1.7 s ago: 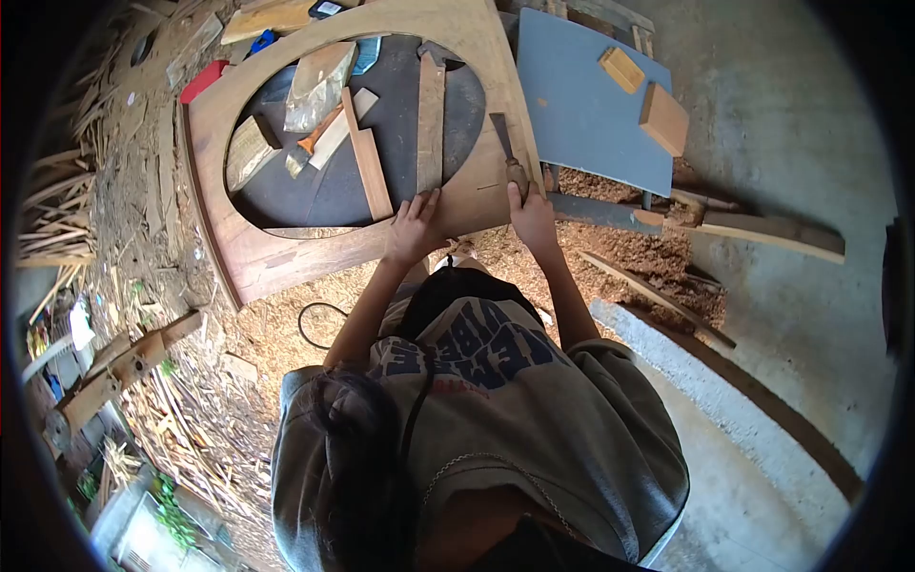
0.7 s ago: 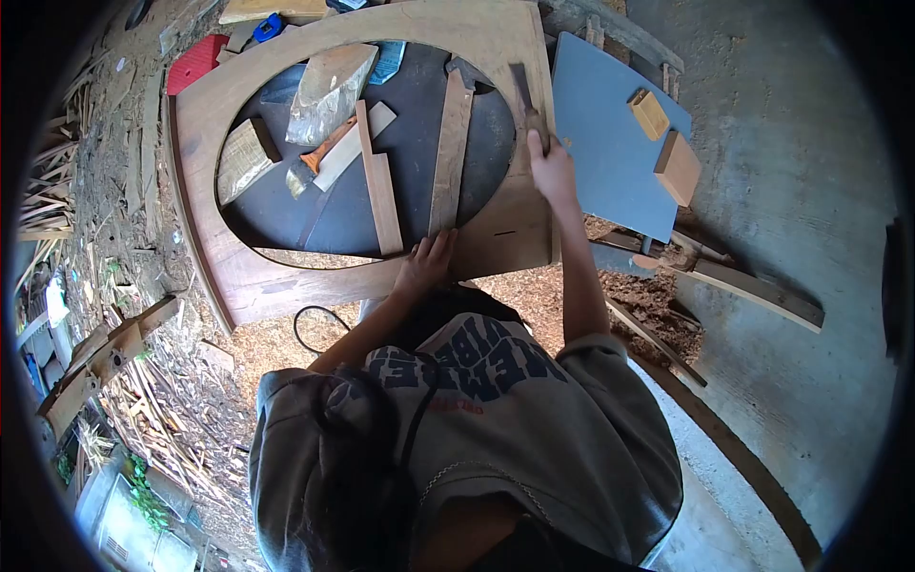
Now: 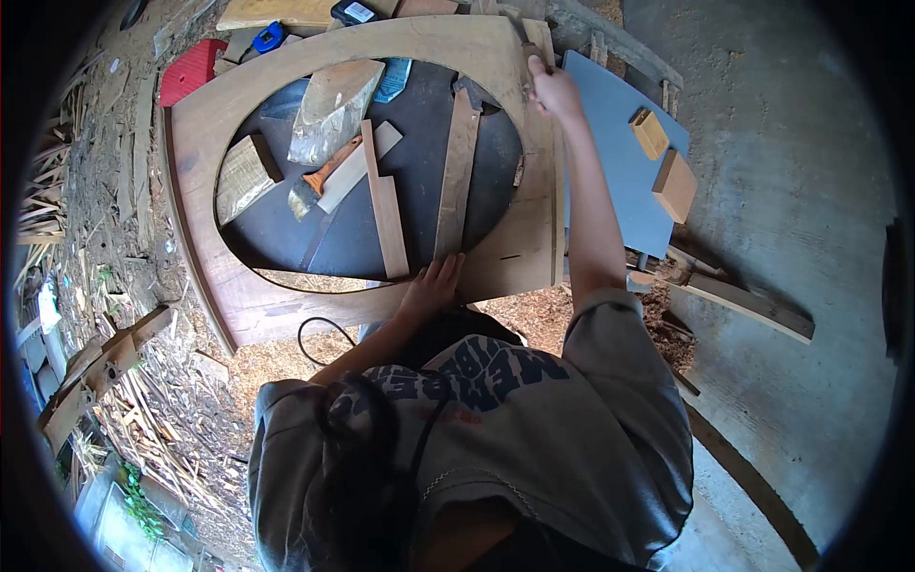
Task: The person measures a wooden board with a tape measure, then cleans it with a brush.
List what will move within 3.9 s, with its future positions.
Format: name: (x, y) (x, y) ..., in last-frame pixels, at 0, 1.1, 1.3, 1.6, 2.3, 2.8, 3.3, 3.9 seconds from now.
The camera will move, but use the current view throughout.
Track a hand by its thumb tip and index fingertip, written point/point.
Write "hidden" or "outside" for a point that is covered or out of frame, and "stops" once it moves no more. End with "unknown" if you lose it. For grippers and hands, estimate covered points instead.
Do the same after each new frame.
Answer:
wood-handled chisel: (532, 60) (520, 61) (529, 76) (526, 69) (531, 70) (510, 72) (515, 103) (507, 104)
left hand: (447, 282)/(458, 255) (448, 281)/(456, 246) (453, 296)/(457, 244) (452, 297)/(456, 252) (448, 290)/(456, 257) (449, 310)/(456, 257) (452, 311)/(456, 257) (449, 285)/(456, 255)
right hand: (530, 60)/(536, 88) (514, 64)/(520, 98) (527, 84)/(532, 113) (520, 71)/(528, 100) (533, 76)/(538, 105) (506, 79)/(518, 110) (515, 110)/(521, 137) (507, 114)/(514, 141)

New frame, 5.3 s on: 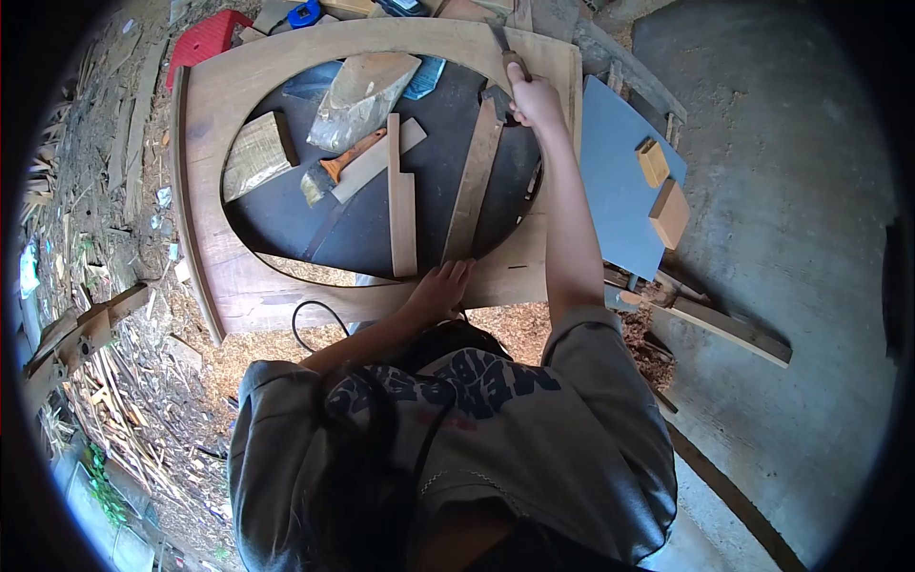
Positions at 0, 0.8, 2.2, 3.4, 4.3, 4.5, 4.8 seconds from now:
wood-handled chisel: (512, 64) (526, 138) (487, 91) (471, 46) (468, 69) stops
left hand: (455, 315)/(471, 260) (454, 315)/(470, 258) (455, 308)/(468, 259) (456, 294)/(467, 255) (456, 311)/(470, 255) (456, 311)/(470, 254) (456, 302)/(470, 254)
right hand: (508, 64)/(514, 93) (530, 141)/(529, 163) (488, 95)/(496, 121) (472, 51)/(475, 83) (470, 77)/(479, 98) stops

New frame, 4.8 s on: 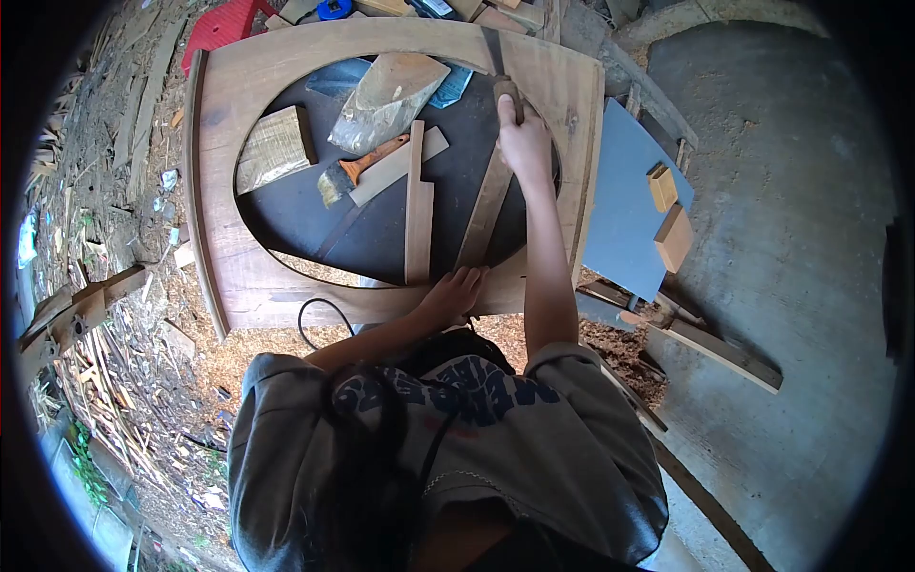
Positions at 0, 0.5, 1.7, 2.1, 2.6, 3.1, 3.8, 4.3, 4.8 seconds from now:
wood-handled chisel: (505, 87) (491, 81) (484, 81) (513, 105) (542, 98) (489, 52) (487, 58) (422, 50) (435, 37)
left hand: (466, 313)/(484, 268) (468, 298)/(482, 266) (468, 134)/(487, 101) (510, 135)/(536, 118) (550, 110)/(568, 94) (506, 61)/(513, 35) (497, 65)/(506, 42) (429, 53)/(442, 31) (450, 42)/(463, 14)
right hand: (504, 97)/(509, 114) (491, 93)/(499, 110) (497, 89)/(500, 111) (525, 125)/(515, 150) (625, 167)/(613, 164) (602, 173)/(592, 171) (580, 169)/(568, 167) (569, 169)/(556, 165) (574, 185)/(561, 180)

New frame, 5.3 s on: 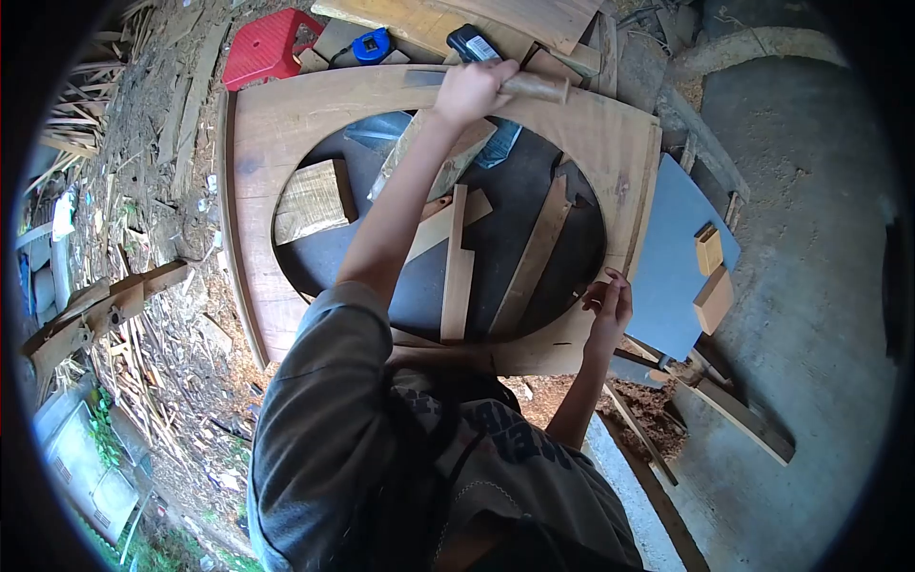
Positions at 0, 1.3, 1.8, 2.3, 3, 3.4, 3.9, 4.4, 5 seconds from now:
wood-handled chisel: (489, 83) (558, 120) (556, 127) (317, 185) (415, 285) stops
wooden panel with oval cutout: (432, 357) (432, 357) (432, 357) (432, 357) (432, 357) (432, 357) (432, 357) (432, 357) (385, 346)
orange-handled paintbrush: (432, 209) (432, 209) (432, 209) (432, 209) (432, 209) (395, 239) (364, 281) (451, 389) (531, 408)
left hand: (513, 91)/(514, 71) (567, 136)/(582, 115) (554, 134)/(568, 115) (340, 208)/(325, 182) (408, 305)/(423, 287) (393, 264)/(372, 224) (359, 296)/(360, 271) (375, 353)/(381, 321) (217, 230)/(227, 222)
right hand: (620, 280)/(607, 270) (616, 282)/(604, 273) (632, 305)/(621, 294) (637, 370)/(628, 360) (610, 416)/(605, 406) (599, 424)/(596, 414) (501, 392)/(496, 380) (489, 392)/(477, 374) (565, 375)/(550, 376)

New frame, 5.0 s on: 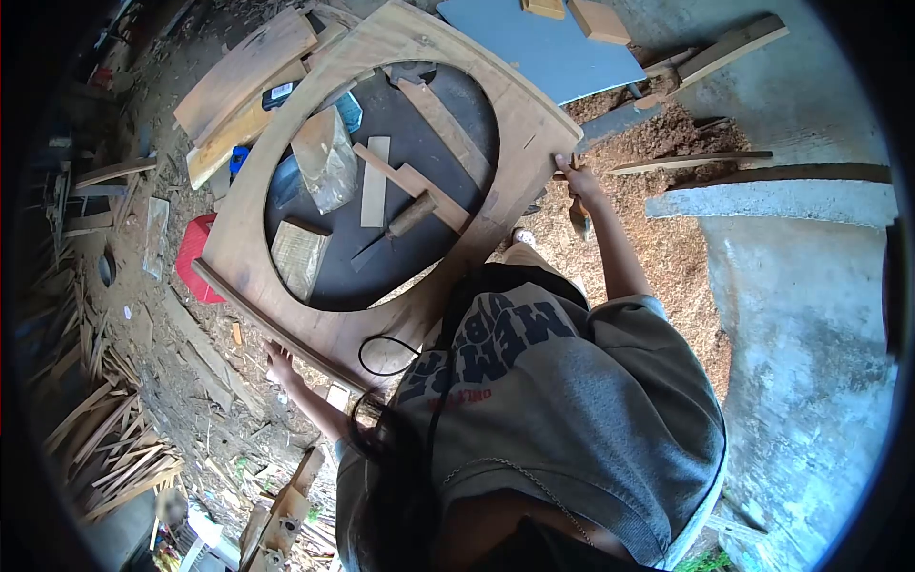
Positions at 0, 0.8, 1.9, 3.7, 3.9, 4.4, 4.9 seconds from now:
wooden panel with oval cutout: (435, 286) (436, 292) (579, 238) (637, 63) outside outside (637, 116)
orange-handled paintbrush: (578, 206) (568, 210) (661, 223) (777, 123) (777, 105) (773, 60) (775, 154)
left hand: (262, 340)/(271, 339) (262, 325)/(274, 330) (396, 170)/(370, 192) (399, 76)/(388, 82) (353, 62)/(370, 80) (342, 52)/(356, 66) (394, 153)/(411, 141)
right hand: (558, 155)/(559, 173) (555, 163)/(563, 172) (675, 190)/(674, 195) (783, 78)/(780, 85) (780, 36)/(788, 41) (778, 17)/(778, 30) (785, 106)/(783, 110)

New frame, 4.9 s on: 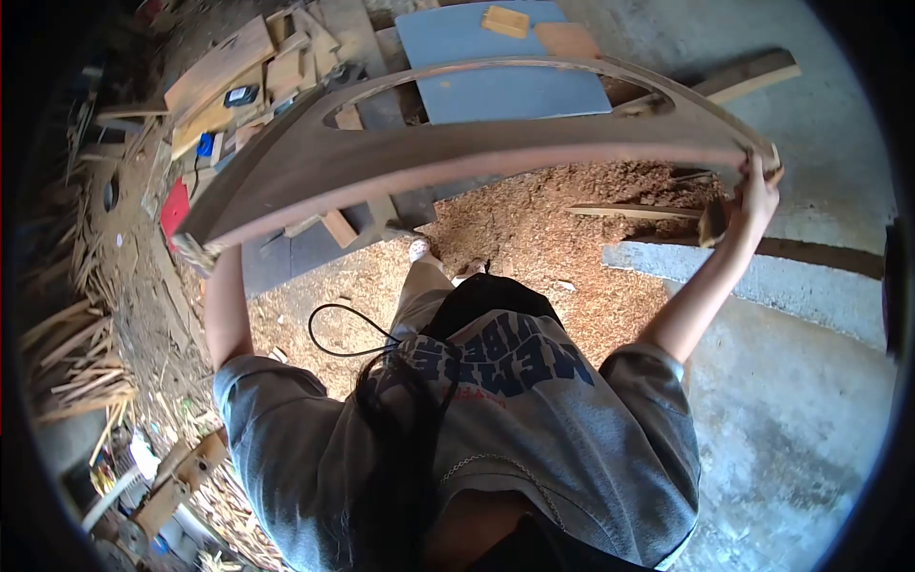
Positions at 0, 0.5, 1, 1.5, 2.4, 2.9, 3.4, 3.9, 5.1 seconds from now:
wooden panel with oval cutout: (479, 147) (494, 247) (483, 278) (484, 276) (463, 241) (439, 199) (426, 204) (434, 219) (413, 221)
orange-handled paintbrush: (722, 214) (679, 272) (629, 297) (616, 290) (577, 264) (564, 246) (545, 259) (577, 261) (600, 224)
left hand: (238, 182)/(262, 168) (280, 171)/(292, 169) (308, 210)/(301, 206) (339, 269)/(344, 276) (313, 224)/(306, 242) (280, 173)/(278, 190) (277, 180)/(265, 181) (292, 173)/(270, 175) (286, 171)/(270, 177)
right hand: (751, 149)/(749, 157) (706, 224)/(704, 233) (645, 253)/(644, 261) (631, 250)/(627, 260) (599, 227)/(595, 235) (581, 201)/(578, 209) (562, 213)/(557, 225) (601, 248)/(594, 253) (602, 215)/(595, 218)

